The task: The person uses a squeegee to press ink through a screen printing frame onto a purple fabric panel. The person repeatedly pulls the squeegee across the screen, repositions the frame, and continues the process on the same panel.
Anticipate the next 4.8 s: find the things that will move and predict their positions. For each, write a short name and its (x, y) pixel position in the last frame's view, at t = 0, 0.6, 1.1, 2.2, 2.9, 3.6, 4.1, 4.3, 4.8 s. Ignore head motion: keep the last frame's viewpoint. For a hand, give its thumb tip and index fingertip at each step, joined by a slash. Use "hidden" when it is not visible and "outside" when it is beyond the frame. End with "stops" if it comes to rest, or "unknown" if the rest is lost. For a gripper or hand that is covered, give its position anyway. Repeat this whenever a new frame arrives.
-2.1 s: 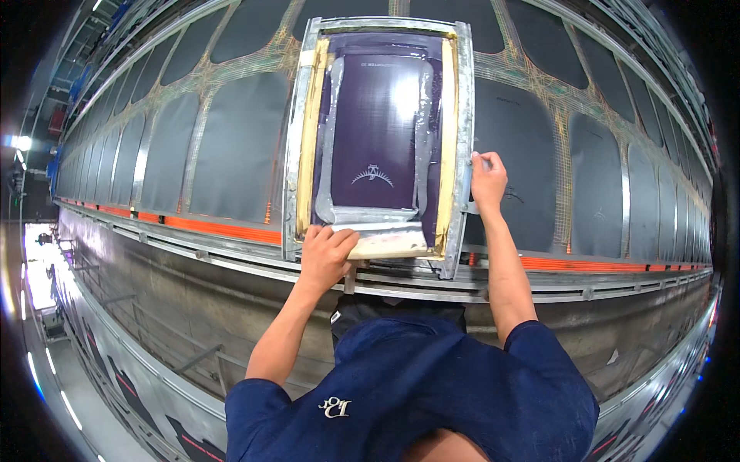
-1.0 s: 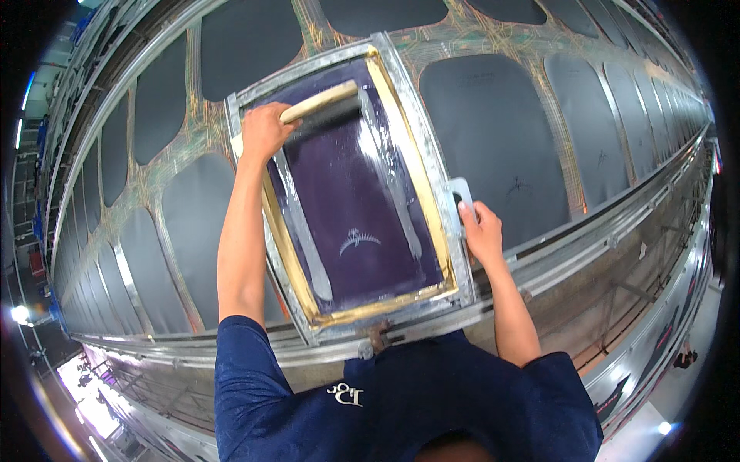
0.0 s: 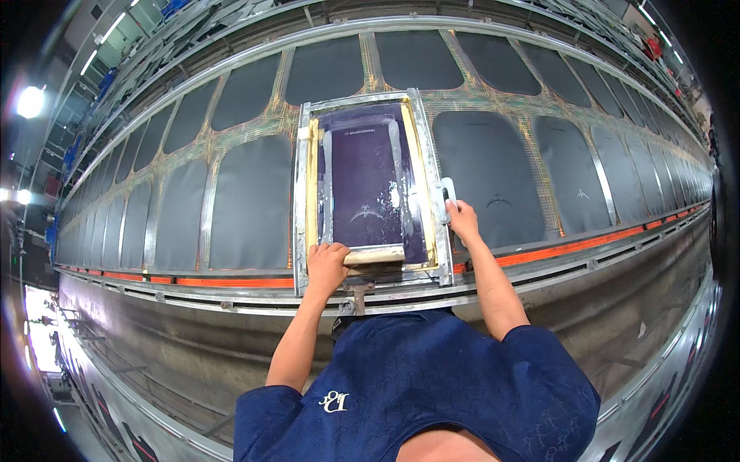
metal screen printing frame with purple mesh: (368, 187) (370, 182) (245, 172) (224, 203) (224, 189) (368, 186) stops
wooden-handled squeegee: (363, 255) (355, 251) hidden hidden hidden (346, 246) (361, 248) (363, 245) (358, 249)
left hand: (343, 266)/(348, 253) (333, 260)/(332, 249) (244, 278)/(244, 265) (240, 308)/(236, 297) (244, 290)/(241, 280) (321, 251)/(323, 240) (345, 256)/(344, 246) (349, 253)/(349, 243) (335, 257)/(342, 244)
right hand: (448, 201)/(449, 207) (441, 181)/(443, 183) (290, 283)/(282, 234) (263, 298)/(258, 228) (241, 293)/(240, 228) (455, 213)/(444, 215) (449, 178)/(451, 184) (443, 177)/(446, 181) (441, 182)/(443, 186)

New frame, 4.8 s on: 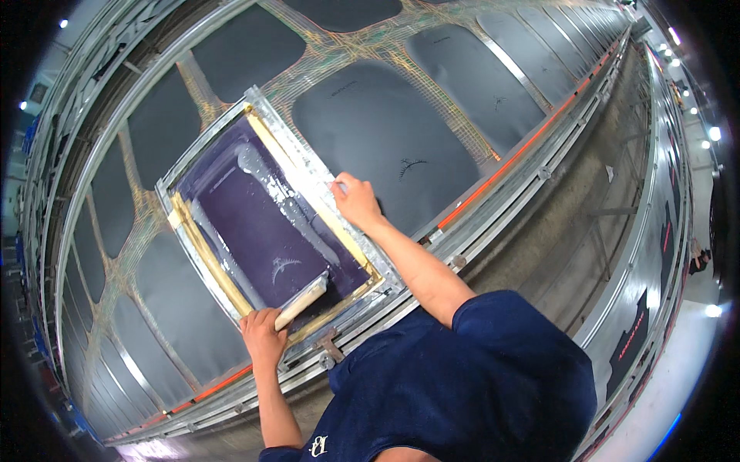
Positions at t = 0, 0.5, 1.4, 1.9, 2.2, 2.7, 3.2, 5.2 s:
wooden-handled squeegee: (296, 306) (297, 344) (300, 321) (269, 259) (210, 165) (228, 181) (304, 298) (146, 243)
left hand: (282, 328)/(279, 314) (285, 359)/(280, 342) (285, 344)/(280, 321) (253, 282)/(249, 271) (207, 186)/(199, 182) (219, 200)/(214, 198) (294, 320)/(288, 308) (144, 260)/(140, 257)
right hand: (332, 184)/(337, 185) (333, 210)/(331, 207) (343, 195)/(347, 194) (276, 198)/(280, 180) (231, 162)/(230, 147) (246, 175)/(245, 167) (327, 282)/(315, 260) (156, 241)/(153, 225)

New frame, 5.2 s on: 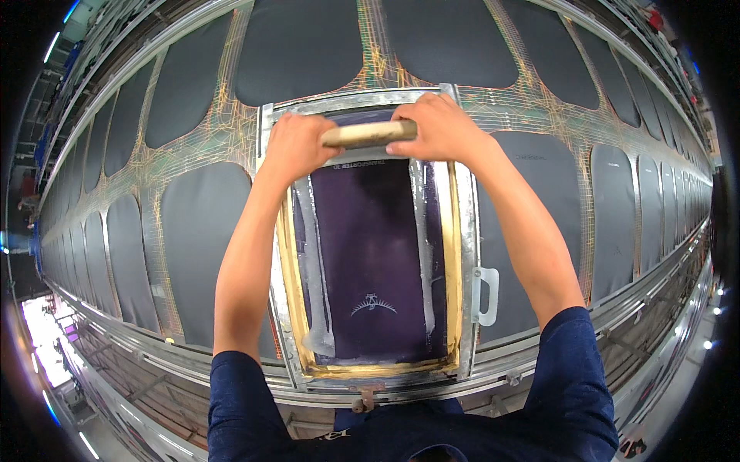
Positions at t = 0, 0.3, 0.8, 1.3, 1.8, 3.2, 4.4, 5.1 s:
metal screen printing frame with purple mesh: (370, 237) (370, 237) (370, 237) (385, 233) (230, 246) (216, 265) (193, 263) (144, 261)
wooden-handled squeegee: (368, 134) (362, 153) (385, 337) (384, 350) (232, 342) (210, 215) (198, 344) (151, 343)
left hand: (337, 152)/(332, 143) (339, 169)/(332, 160) (350, 344)/(362, 337) (354, 355)/(362, 347) (219, 348)/(218, 343) (200, 227)/(194, 221) (188, 343)/(187, 339) (145, 342)/(142, 336)
right hand: (398, 146)/(404, 122) (390, 162)/(399, 150) (420, 334)/(425, 314) (507, 245)/(503, 253) (316, 265)/(325, 274) (228, 219)/(232, 210) (256, 272)/(270, 273) (171, 271)/(179, 273)

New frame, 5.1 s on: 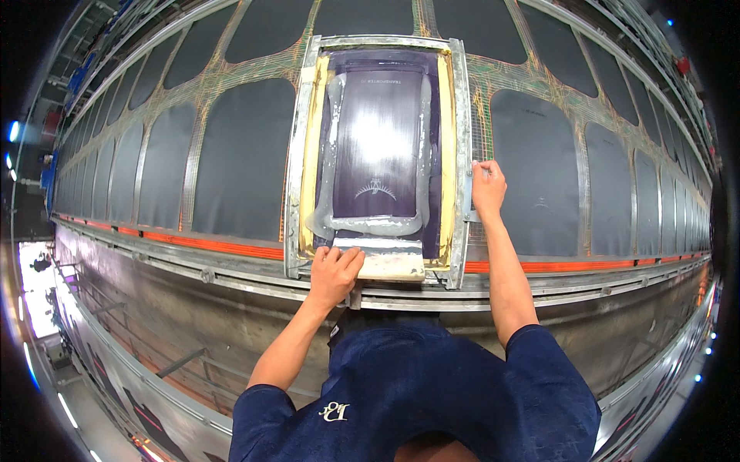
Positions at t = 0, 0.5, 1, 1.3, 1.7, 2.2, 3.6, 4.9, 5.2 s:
metal screen printing frame with purple mesh: (379, 152) (379, 151) (379, 151) (379, 151) (380, 157) (372, 148) (264, 158) stops
wooden-handled squeegee: (378, 264) (380, 97) (384, 76) (389, 152) (381, 237) (364, 240) (254, 87) (233, 196) (199, 151)
left hand: (350, 267)/(360, 254) (355, 102)/(362, 94) (366, 87)/(364, 77) (364, 156)/(364, 151) (352, 243)/(361, 231) (333, 246)/(339, 231) (241, 97)/(241, 92) (228, 216)/(222, 216) (203, 172)/(198, 171)
right hand: (474, 163)/(477, 169) (453, 115)/(463, 106) (405, 87)/(412, 80) (412, 162)/(415, 150) (474, 170)/(484, 165) (473, 154)/(477, 158) (415, 255)/(421, 253) (420, 263)/(425, 265) (422, 266)/(425, 267)

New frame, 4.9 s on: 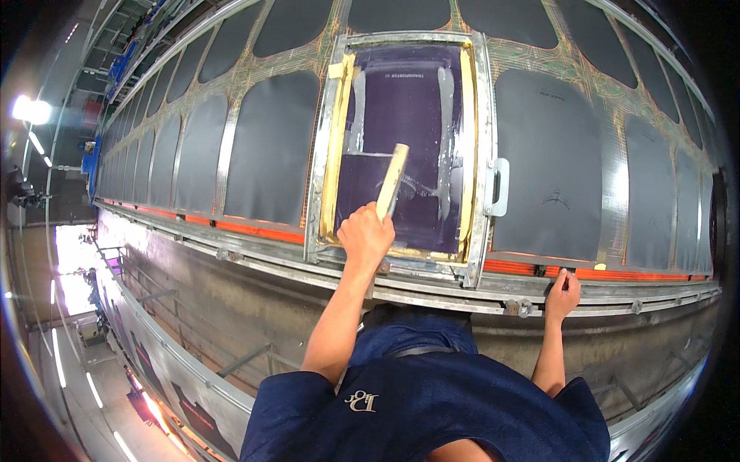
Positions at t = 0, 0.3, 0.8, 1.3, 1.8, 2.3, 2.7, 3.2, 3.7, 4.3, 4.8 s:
metal screen printing frame with purple mesh: (400, 150) (400, 150) (400, 150) (400, 150) (400, 150) (400, 150) (400, 150) (400, 150) (416, 149) (309, 141) (302, 147)
wooden-handled squeegee: (390, 188) (338, 128) (363, 95) (405, 108) (445, 99) (405, 66) (407, 56) (397, 206) (400, 222) (278, 206) (266, 219)
left hand: (383, 212)/(371, 212) (343, 156)/(333, 154) (359, 120)/(349, 119) (385, 124)/(381, 118) (430, 75)/(447, 79) (384, 76)/(382, 68) (389, 64)/(386, 58) (370, 206)/(378, 196) (368, 230)/(375, 216) (262, 216)/(265, 201) (251, 225)/(254, 211)
right hand: (563, 270)/(564, 272) (564, 273)/(563, 274) (563, 278)/(563, 280) (573, 207)/(569, 210) (503, 94)/(506, 99) (426, 68)/(433, 58) (428, 66)/(437, 58) (427, 212)/(425, 198) (507, 158)/(514, 162) (374, 141)/(381, 146) (354, 146)/(362, 152)

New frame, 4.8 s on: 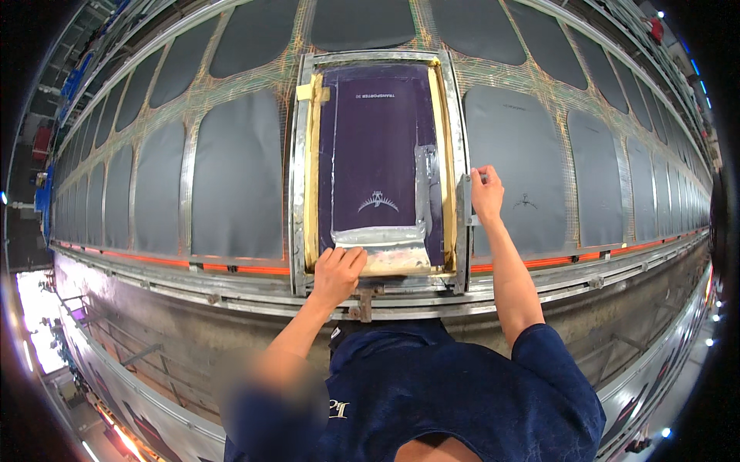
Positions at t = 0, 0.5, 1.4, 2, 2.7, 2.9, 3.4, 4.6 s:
metal screen printing frame with purple mesh: (378, 167) (376, 165) (376, 165) (385, 163) (251, 171) (257, 174) (249, 173) (249, 173)
wooden-handled squeegee: (382, 259) (376, 103) (384, 217) (386, 243) (238, 269) (238, 257) (240, 119) (239, 242)
left hand: (351, 269)/(363, 251) (349, 108)/(353, 98) (355, 219)/(361, 211) (354, 254)/(362, 241) (220, 277)/(221, 265) (221, 262)/(223, 251) (223, 124)/(223, 117) (221, 249)/(223, 238)
right hand: (473, 170)/(477, 175) (428, 101)/(433, 82) (412, 216)/(410, 204) (485, 164)/(491, 172) (319, 166)/(328, 173) (324, 169)/(333, 175) (271, 118)/(284, 105) (297, 179)/(313, 175)

